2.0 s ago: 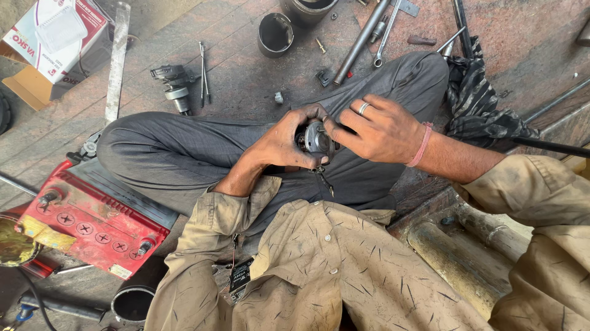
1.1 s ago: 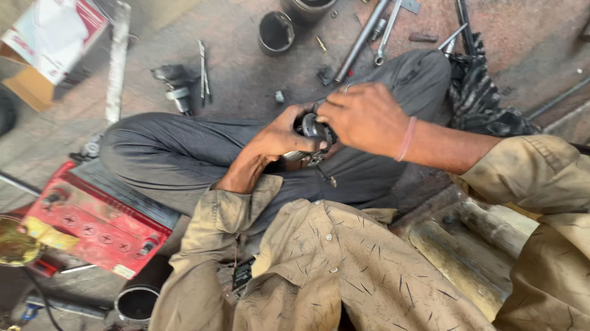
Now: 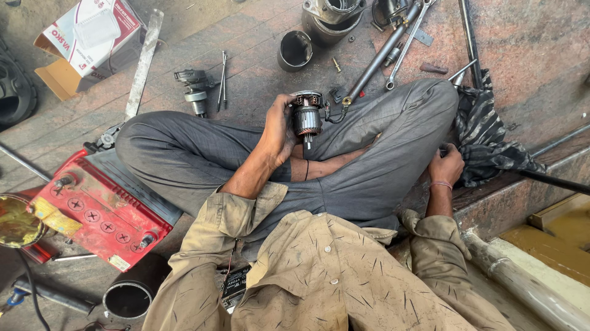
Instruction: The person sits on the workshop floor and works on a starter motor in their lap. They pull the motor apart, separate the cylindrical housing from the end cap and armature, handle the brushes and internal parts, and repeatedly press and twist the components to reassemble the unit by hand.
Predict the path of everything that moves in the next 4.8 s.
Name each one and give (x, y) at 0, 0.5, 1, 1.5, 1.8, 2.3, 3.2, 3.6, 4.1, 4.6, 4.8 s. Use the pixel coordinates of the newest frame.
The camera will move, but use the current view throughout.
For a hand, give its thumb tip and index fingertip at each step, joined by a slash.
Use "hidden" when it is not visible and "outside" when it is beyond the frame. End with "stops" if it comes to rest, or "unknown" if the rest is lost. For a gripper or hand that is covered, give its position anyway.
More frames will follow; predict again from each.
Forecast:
left hand: (291, 96)/(309, 101) (310, 111)/(305, 92) (325, 115)/(310, 97) (325, 124)/(311, 96) (317, 134)/(307, 94) (318, 141)/(304, 97) (299, 130)/(303, 87) (299, 131)/(299, 89) (298, 129)/(291, 82) (298, 125)/(290, 73) (300, 126)/(290, 72)
right hand: (435, 142)/(442, 137) (454, 128)/(475, 123) (355, 104)/(353, 88) (343, 105)/(331, 95) (347, 104)/(329, 98) (333, 122)/(322, 92) (324, 103)/(316, 95) (333, 128)/(322, 94) (338, 108)/(326, 84) (331, 114)/(324, 91) (331, 106)/(323, 90)

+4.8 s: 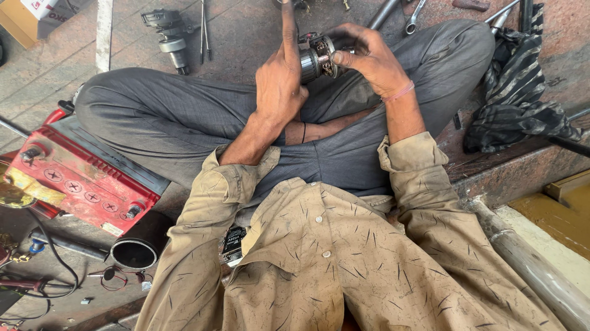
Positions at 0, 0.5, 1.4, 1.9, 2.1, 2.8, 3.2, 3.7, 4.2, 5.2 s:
left hand: (298, 81)/(281, 13) (300, 84)/(296, 13) (302, 83)/(297, 16) (299, 82)/(297, 17) (298, 82)/(298, 17) (300, 86)/(304, 21) (298, 82)/(307, 19) (298, 82)/(298, 18) (299, 84)/(292, 15) (299, 63)/(310, 17)
right hand: (333, 59)/(325, 36) (336, 61)/(330, 21) (343, 55)/(330, 29) (332, 68)/(324, 30) (331, 64)/(324, 33) (335, 56)/(326, 39) (334, 62)/(325, 38) (336, 72)/(326, 36) (332, 79)/(325, 35) (335, 69)/(330, 33)

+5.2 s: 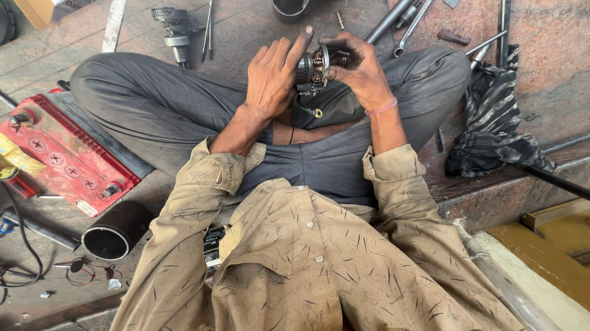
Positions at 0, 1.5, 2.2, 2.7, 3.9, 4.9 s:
left hand: (294, 70)/(304, 26) (300, 71)/(309, 30) (301, 68)/(311, 36) (287, 76)/(285, 48) (284, 80)/(290, 50) (291, 79)/(288, 49)
right hand: (324, 76)/(323, 45) (329, 75)/(329, 49) (331, 84)/(329, 46) (320, 86)/(323, 44) (319, 91)/(319, 51) (333, 44)/(339, 62)

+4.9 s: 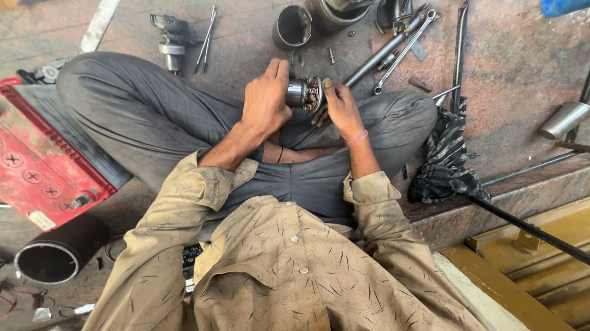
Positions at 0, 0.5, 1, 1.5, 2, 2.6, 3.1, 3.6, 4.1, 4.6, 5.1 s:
left hand: (283, 102)/(285, 75) (283, 102)/(284, 73) (282, 98)/(282, 65) (287, 93)/(279, 66) (292, 97)/(284, 70) (288, 98)/(284, 72) (286, 97)/(280, 68) (289, 95)/(284, 72) (292, 99)/(286, 73) (283, 101)/(286, 66) (286, 96)/(281, 58)
right hand: (322, 75)/(324, 91) (320, 80)/(329, 65) (311, 98)/(312, 74) (311, 109)/(314, 64) (319, 91)/(315, 67) (321, 70)/(314, 85) (313, 77)/(309, 71) (317, 102)/(319, 65) (327, 82)/(319, 64) (321, 72)/(315, 68) (313, 93)/(314, 67)

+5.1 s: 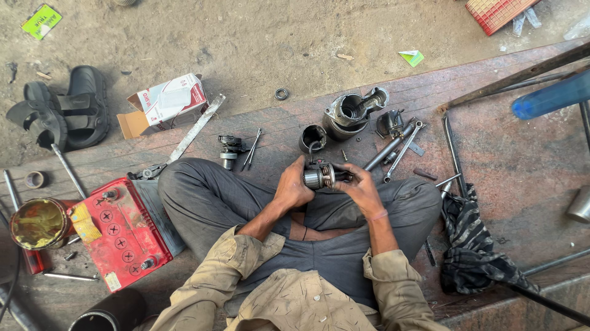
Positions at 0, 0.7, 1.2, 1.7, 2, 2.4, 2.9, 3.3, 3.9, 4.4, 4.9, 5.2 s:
right hand: (330, 182)/(330, 163) (332, 178)/(333, 165) (333, 189)/(333, 161) (342, 164)/(343, 153) (330, 179)/(332, 168) (336, 186)/(338, 161) (336, 171)/(334, 164) (333, 174)/(329, 165) (330, 179)/(329, 162) (330, 189)/(329, 160) (333, 168)/(332, 173) (333, 188)/(332, 163)

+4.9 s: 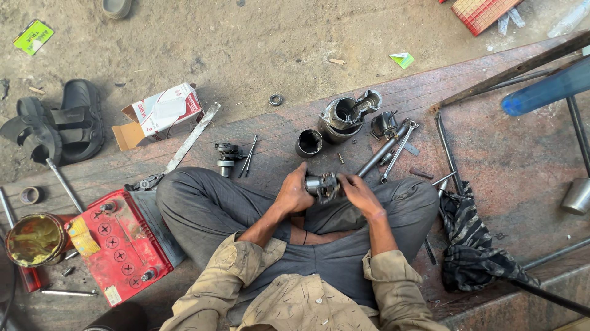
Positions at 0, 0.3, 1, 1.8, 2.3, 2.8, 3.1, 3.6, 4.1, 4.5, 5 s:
left hand: (314, 194)/(306, 161) (313, 196)/(305, 169) (310, 195)/(303, 167) (306, 196)/(300, 166) (310, 194)/(299, 163) (306, 195)/(302, 170) (310, 198)/(299, 168) (309, 197)/(300, 166) (305, 196)/(301, 167) (306, 197)/(300, 172) (310, 194)/(301, 164)
right hand: (330, 172)/(329, 176) (331, 190)/(329, 166) (331, 189)/(328, 170) (330, 186)/(328, 173) (334, 193)/(331, 165) (336, 172)/(340, 174) (329, 194)/(326, 169) (334, 176)/(331, 169) (330, 173)/(328, 187) (329, 190)/(325, 175) (337, 191)/(332, 171)

